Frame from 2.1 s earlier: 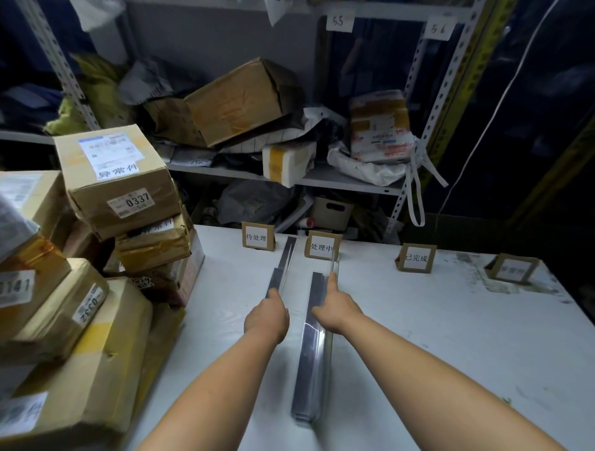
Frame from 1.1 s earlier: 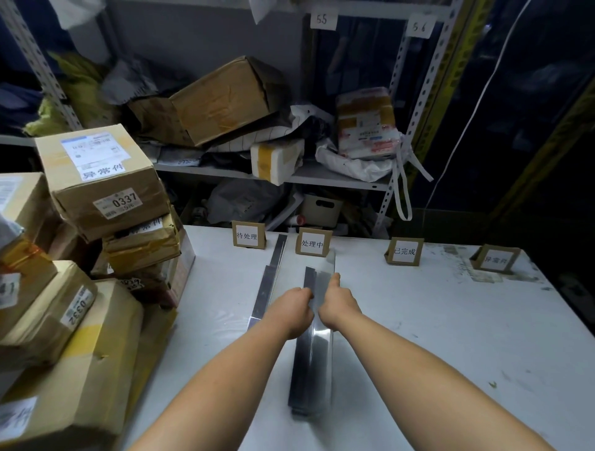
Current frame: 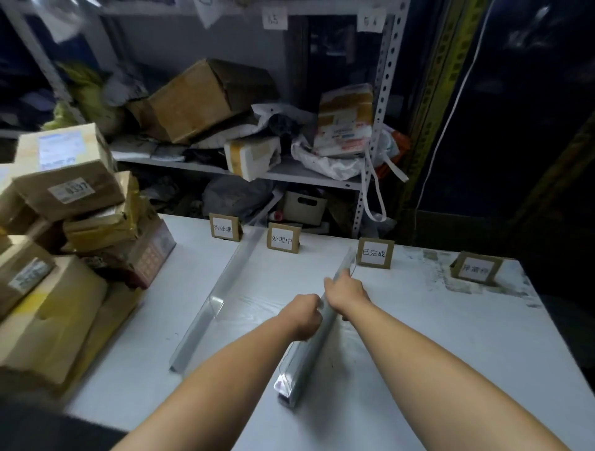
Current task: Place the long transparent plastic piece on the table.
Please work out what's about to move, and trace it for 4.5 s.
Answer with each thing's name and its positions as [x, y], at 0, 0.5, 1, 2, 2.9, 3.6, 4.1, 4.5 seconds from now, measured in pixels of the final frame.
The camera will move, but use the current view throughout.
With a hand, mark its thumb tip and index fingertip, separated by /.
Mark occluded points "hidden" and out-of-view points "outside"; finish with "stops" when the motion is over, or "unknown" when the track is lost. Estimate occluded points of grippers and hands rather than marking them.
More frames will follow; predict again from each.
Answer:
long transparent plastic divider: hidden hidden [311, 325] [285, 286] [289, 305] [291, 302] [294, 297] [295, 299]
long transparent plastic divider: [316, 325] [333, 336] [335, 329] [338, 342] stops
left hand: [312, 310]/[317, 304] [315, 304]/[319, 314] [297, 298]/[301, 295] [289, 293]/[290, 285] [303, 295]/[299, 297] [304, 319]/[309, 299] [299, 311]/[313, 297] [310, 314]/[302, 297]
right hand: [328, 276]/[346, 273] [336, 286]/[349, 287] [339, 270]/[347, 270] [316, 244]/[320, 255] [312, 259]/[320, 273] [308, 271]/[313, 284] [314, 280]/[313, 297] [311, 274]/[318, 286]

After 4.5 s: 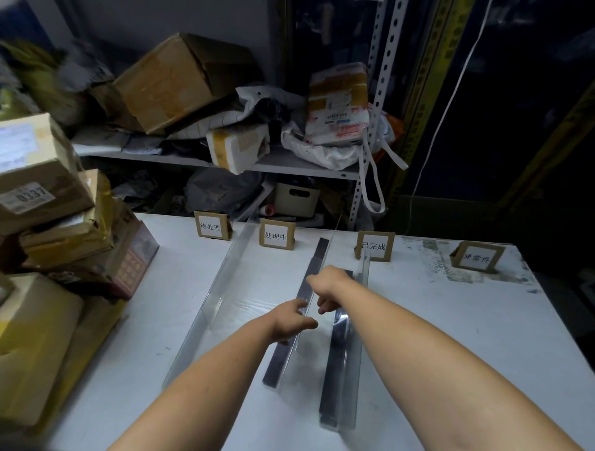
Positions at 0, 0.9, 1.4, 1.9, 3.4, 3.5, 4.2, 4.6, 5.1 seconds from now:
long transparent plastic divider: hidden hidden hidden hidden [483, 388] [487, 384] [466, 353] [435, 330] [431, 325]
long transparent plastic divider: [343, 346] [344, 345] [347, 343] [353, 347] [483, 403] [484, 401] [482, 395] [474, 379] [474, 379]
left hand: [314, 320]/[303, 300] [331, 307]/[305, 296] [348, 303]/[344, 287] [359, 334]/[363, 333] [492, 369]/[465, 346] [472, 363]/[463, 345] [441, 328]/[441, 307] [418, 305]/[420, 289] [420, 317]/[421, 307]
right hand: [312, 276]/[320, 288] [319, 283]/[326, 296] [368, 284]/[364, 286] [375, 301]/[377, 309] [492, 351]/[488, 320] [490, 348]/[487, 325] [478, 298]/[477, 290] [449, 275]/[450, 266] [442, 265]/[441, 265]

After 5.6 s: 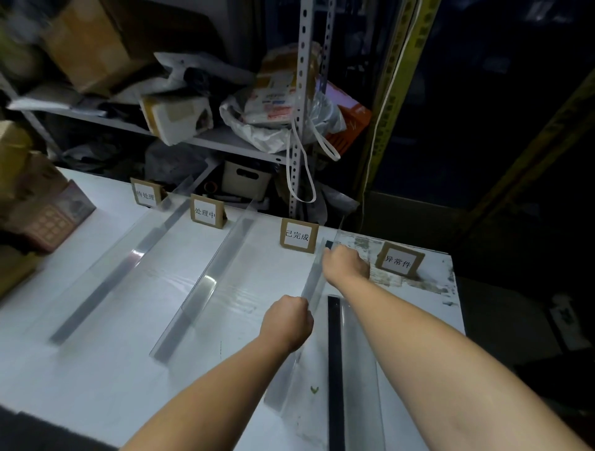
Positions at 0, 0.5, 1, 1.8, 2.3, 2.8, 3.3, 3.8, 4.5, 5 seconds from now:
long transparent plastic divider: [302, 321] [316, 313] [322, 317] [360, 339] stops
long transparent plastic divider: [346, 374] [346, 374] [347, 388] [385, 387] [428, 393] [443, 395] [443, 381] [443, 359] [448, 357] [453, 361]
left hand: [303, 308]/[298, 319] [304, 306]/[308, 268] [317, 309]/[307, 305] [402, 335]/[390, 322] [454, 375]/[453, 351] [463, 374]/[463, 347] [456, 360]/[457, 359] [488, 386]/[442, 351] [465, 411]/[448, 428] [486, 408]/[450, 416]
right hand: [331, 246]/[336, 257] [346, 281]/[357, 266] [366, 307]/[364, 276] [414, 299]/[421, 272] [461, 320]/[487, 278] [462, 320]/[459, 313] [463, 299]/[462, 303] [471, 294]/[473, 298] [460, 288]/[465, 275] [459, 302]/[467, 292]

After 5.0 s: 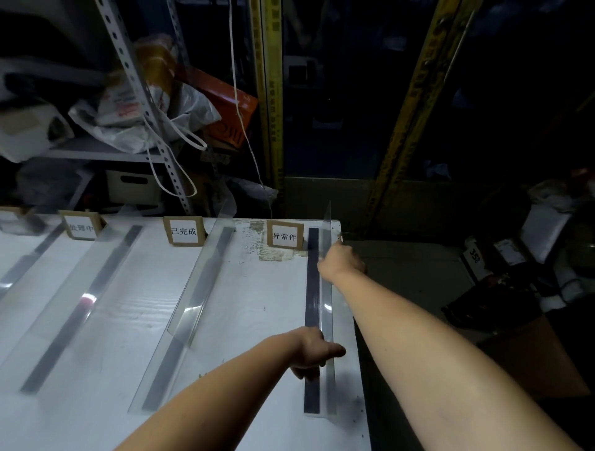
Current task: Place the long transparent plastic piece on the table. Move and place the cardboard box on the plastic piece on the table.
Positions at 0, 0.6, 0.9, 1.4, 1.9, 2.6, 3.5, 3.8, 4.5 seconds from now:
long transparent plastic divider: [319, 314] [319, 319] [317, 330] [210, 444] stops
left hand: [342, 348]/[321, 364] [309, 296]/[296, 326] [269, 246]/[277, 270] [14, 302]/[22, 294] outside outside unknown
right hand: [326, 260]/[335, 250] [325, 257]/[336, 252] [320, 226]/[334, 209] [30, 281]/[48, 271] outside unknown

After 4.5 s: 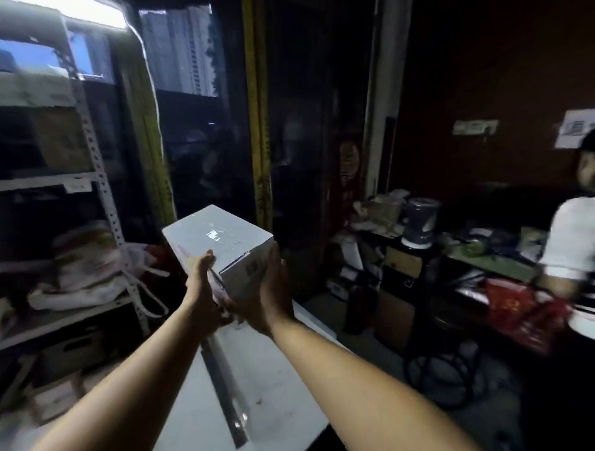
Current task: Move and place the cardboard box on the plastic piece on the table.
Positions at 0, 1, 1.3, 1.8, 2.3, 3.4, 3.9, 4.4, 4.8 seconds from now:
white cardboard box: [219, 251] [240, 281] [255, 284] [269, 311] [261, 309] [260, 309] [242, 311] stops
left hand: [216, 255]/[237, 266] [235, 287]/[232, 295] [233, 297]/[235, 301] [249, 327]/[251, 324] [242, 325]/[245, 322] [243, 320]/[245, 314] outside outside outside
right hand: [246, 259]/[252, 254] [236, 319]/[269, 277] [249, 315]/[276, 280] [263, 342]/[283, 305] [253, 340]/[275, 307] [246, 328]/[267, 302] outside outside outside

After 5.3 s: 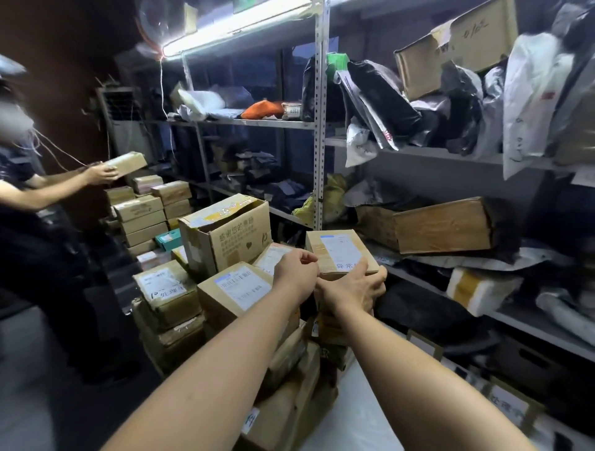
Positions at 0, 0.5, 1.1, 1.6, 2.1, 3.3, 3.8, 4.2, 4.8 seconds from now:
brown cardboard box labeled 0337: [340, 260] [415, 257] outside hidden outside hidden hidden hidden hidden
brown cardboard box with orange tape: [238, 298] [238, 298] [238, 298] [238, 298] [238, 298] [238, 298] [248, 299] [310, 285] outside
left hand: [311, 264]/[319, 258] [405, 265]/[374, 281] outside unknown
right hand: [310, 273]/[364, 259] [390, 292]/[465, 273] outside unknown

